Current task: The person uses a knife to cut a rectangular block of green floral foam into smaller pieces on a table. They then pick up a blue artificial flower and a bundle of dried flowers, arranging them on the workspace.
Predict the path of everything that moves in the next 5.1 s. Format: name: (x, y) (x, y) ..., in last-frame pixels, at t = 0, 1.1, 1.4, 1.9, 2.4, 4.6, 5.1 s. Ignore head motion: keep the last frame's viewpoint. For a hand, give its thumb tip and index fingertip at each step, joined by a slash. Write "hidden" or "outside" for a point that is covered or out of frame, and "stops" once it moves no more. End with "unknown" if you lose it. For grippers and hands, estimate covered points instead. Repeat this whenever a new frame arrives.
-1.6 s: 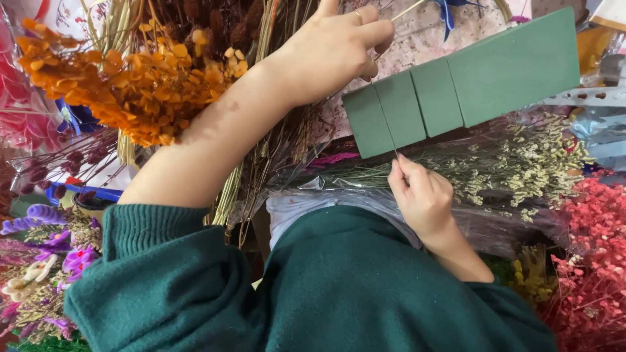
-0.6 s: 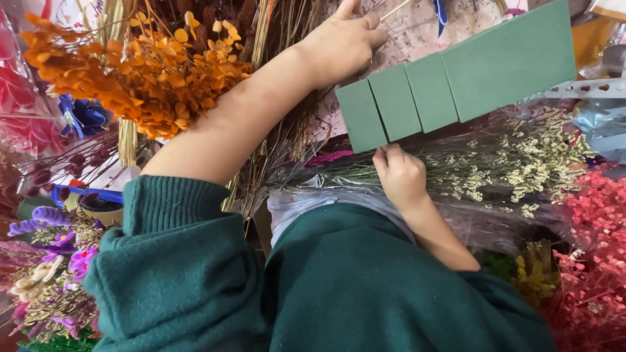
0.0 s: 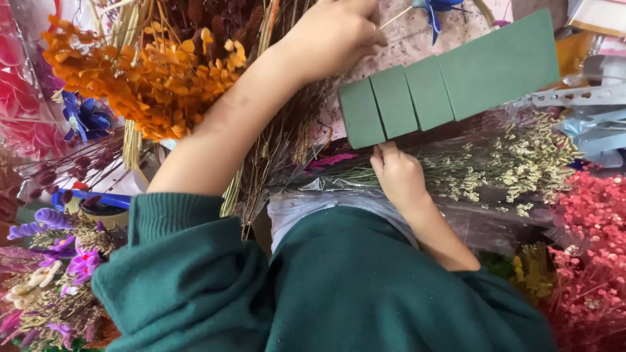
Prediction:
knife: (383, 143) (384, 157) (419, 189) (502, 230) (510, 225) (510, 219) (520, 220)
green floral foam slice: (361, 113) (364, 91) (358, 107) (346, 137) stops
green floral foam slice: (394, 102) (390, 93) (398, 97) (394, 82) (379, 111) hidden hidden
green floral foam slice: (428, 93) (428, 93) (428, 93) (425, 93) (405, 114) hidden hidden
left hand: (374, 55)/(383, 42) (391, 123)/(396, 51) (413, 151)/(417, 53) (420, 123)/(416, 47) (400, 146)/(398, 77) (354, 39)/(316, 6) unknown
right hand: (376, 152)/(380, 151) (392, 187)/(388, 171) (439, 231)/(436, 210) (532, 270)/(534, 250) (540, 264)/(542, 244) (536, 252)/(538, 233) (543, 255)/(547, 236)

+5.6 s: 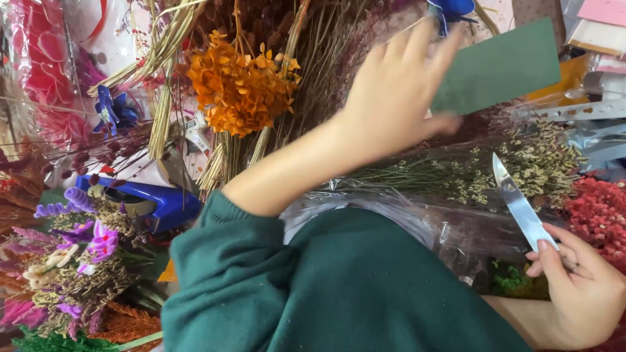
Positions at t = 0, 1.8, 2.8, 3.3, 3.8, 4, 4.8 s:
knife: (521, 206) (514, 202) (513, 200) (523, 197) (570, 125) (535, 101) (443, 95)
large green floral foam block: (497, 67) (497, 67) (497, 67) (497, 67) (500, 67) (465, 79) (445, 83)
orange dried hydrangea bunch: (242, 86) (241, 81) (152, 56) (109, 43) stops
left hand: (445, 146)/(447, 45) (232, 7)/(220, 34) unknown
right hand: (546, 238)/(549, 222) (537, 235)/(542, 216) (536, 234)/(542, 214) (541, 228)/(544, 211) (557, 160)/(562, 148) (529, 147)/(534, 136) (454, 141)/(458, 130)

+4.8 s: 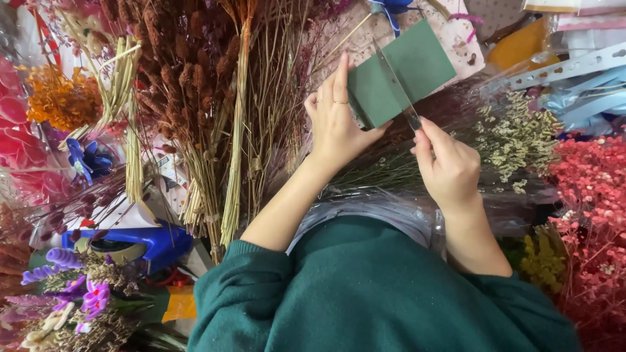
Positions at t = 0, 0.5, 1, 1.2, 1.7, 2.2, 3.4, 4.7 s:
knife: (399, 90) (393, 86) (391, 81) (389, 78) (388, 78) (386, 82) (388, 94) (388, 95)
left hand: (391, 124)/(341, 58) (387, 125)/(351, 67) (389, 125)/(339, 59) (386, 127)/(338, 60) (358, 71)/(348, 16) (357, 49)/(350, 54) (355, 52)/(354, 62) (336, 62)/(341, 75)
right hand: (419, 133)/(422, 121) (416, 132)/(412, 107) (420, 129)/(411, 108) (420, 130)/(409, 106) (421, 130)/(404, 105) (422, 127)/(404, 105) (405, 128)/(412, 141) (398, 133)/(398, 128)

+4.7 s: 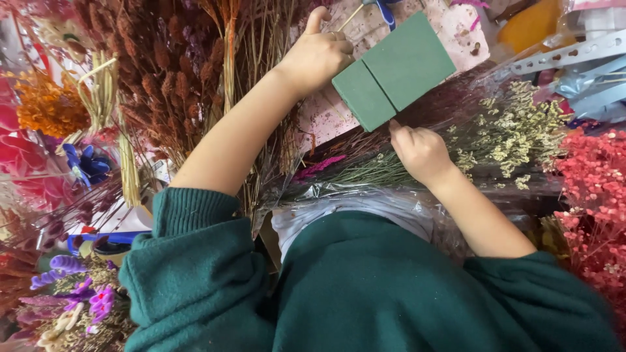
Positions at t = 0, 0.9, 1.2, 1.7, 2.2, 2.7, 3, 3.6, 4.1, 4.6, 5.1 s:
knife: (383, 92) (380, 100) (382, 111) (384, 110) (384, 113) (384, 112) (383, 111) (480, 55) (441, 102) (434, 86) (399, 84)
large green floral foam block: (408, 63) (408, 63) (408, 63) (408, 63) (408, 63) (408, 63) (408, 63) (408, 63) (395, 72) (373, 74) (373, 78)
green floral foam slice: (364, 96) (372, 105) (370, 108) (355, 118) (258, 138) outside outside (43, 11) stops
left hand: (328, 58)/(333, 72) (388, 150)/(373, 31) (361, 141)/(361, 47) (350, 152)/(333, 70) (275, 175)/(148, 152) outside outside (402, 148)/(340, 57) (388, 118)/(334, 61) (373, 113)/(331, 61) (359, 33)/(388, 2)
right hand: (394, 131)/(394, 126) (387, 134)/(393, 129) (390, 130)/(393, 128) (393, 130)/(402, 139) (391, 128)/(393, 120) (391, 127)/(395, 123) (390, 128)/(403, 134) (491, 99)/(498, 96) (453, 119)/(456, 113) (459, 131)/(463, 125) (426, 135)/(432, 131)

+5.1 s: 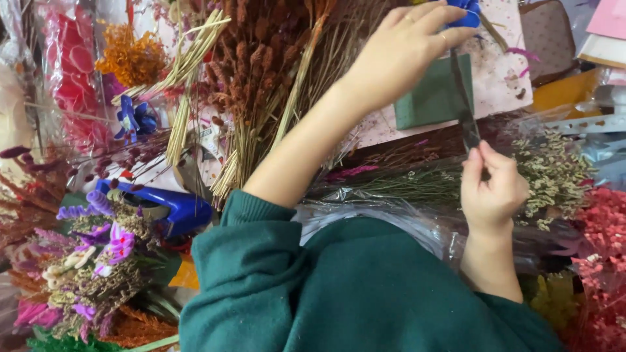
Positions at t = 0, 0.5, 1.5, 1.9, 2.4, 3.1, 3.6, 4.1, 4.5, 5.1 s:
knife: (463, 100) (452, 97) (453, 98) (451, 96) (451, 100) (452, 96) (448, 97) (447, 95) (447, 91) (447, 89)
left hand: (439, 48)/(473, 26) (438, 55)/(437, 60) (432, 145)/(406, 49) (428, 131)/(416, 61) (423, 135)/(418, 69) (424, 134)/(417, 66) stops
right hand: (477, 150)/(484, 147) (465, 142)/(471, 139) (448, 137)/(457, 156) (447, 136)/(456, 159) (448, 139)/(458, 165) (451, 137)/(463, 166) (447, 137)/(460, 166) (448, 138)/(461, 168) (446, 136)/(462, 162) (449, 133)/(467, 160)

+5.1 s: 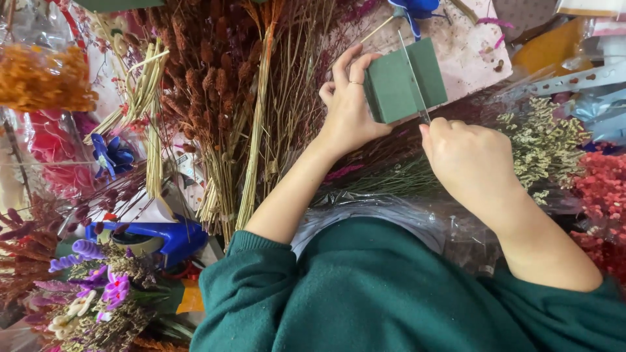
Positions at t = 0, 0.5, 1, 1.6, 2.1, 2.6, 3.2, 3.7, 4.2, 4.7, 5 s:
left hand: (400, 128)/(377, 57) (394, 129)/(378, 58) (391, 129)/(379, 59) (391, 35)/(408, 31) (393, 37)/(388, 38) (391, 37)/(387, 45) (385, 42)/(384, 49) (377, 47)/(381, 49) (371, 49)/(374, 50) (378, 49)/(377, 52) (369, 45)/(375, 51)
right hand: (424, 125)/(446, 152) (423, 125)/(443, 149) (423, 121)/(443, 146) (423, 121)/(443, 146) (424, 119)/(443, 145) (425, 119)/(443, 142) (420, 123)/(438, 143) (419, 121)/(438, 142) (418, 122)/(434, 144) (417, 122)/(433, 143) (429, 126)/(432, 148)

